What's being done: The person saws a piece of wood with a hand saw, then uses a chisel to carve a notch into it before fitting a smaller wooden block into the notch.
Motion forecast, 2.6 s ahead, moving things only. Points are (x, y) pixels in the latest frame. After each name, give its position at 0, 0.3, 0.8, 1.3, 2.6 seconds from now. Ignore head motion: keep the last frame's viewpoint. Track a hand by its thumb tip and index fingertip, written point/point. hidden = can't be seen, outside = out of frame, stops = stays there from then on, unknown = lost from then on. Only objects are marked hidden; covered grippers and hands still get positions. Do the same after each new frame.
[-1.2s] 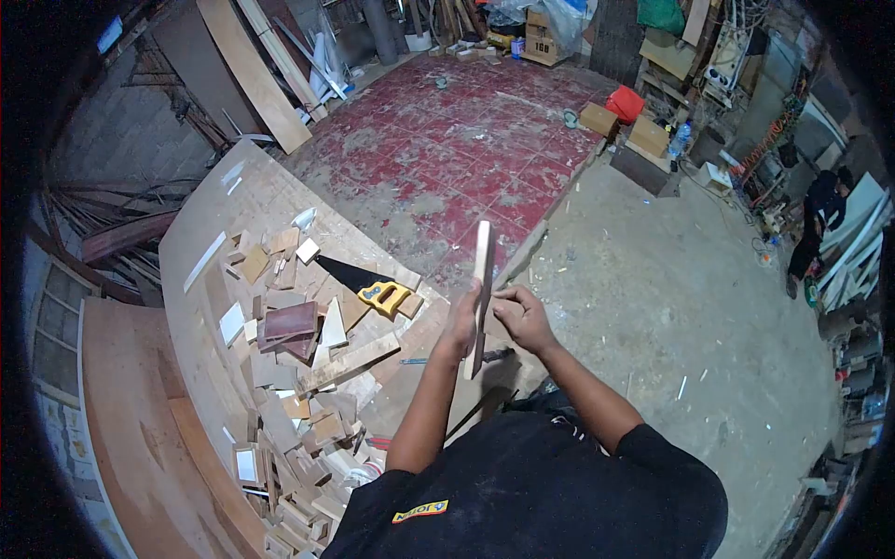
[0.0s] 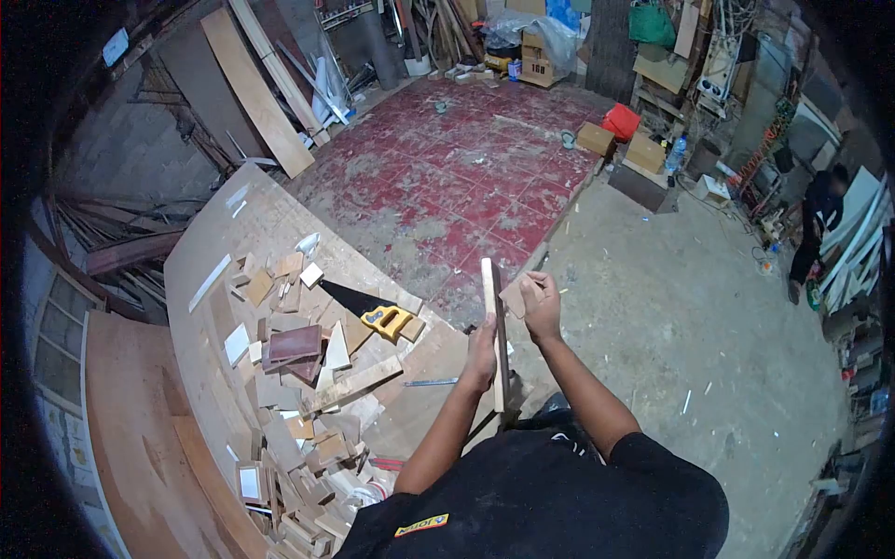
left hand: (489, 313)/(503, 329) (488, 304)/(507, 313) (474, 296)/(500, 305) (478, 304)/(507, 311) (467, 306)/(493, 312)
right hand: (521, 282)/(525, 276) (518, 288)/(532, 278) (524, 293)/(535, 281) (516, 290)/(529, 277) (499, 285)/(511, 273)

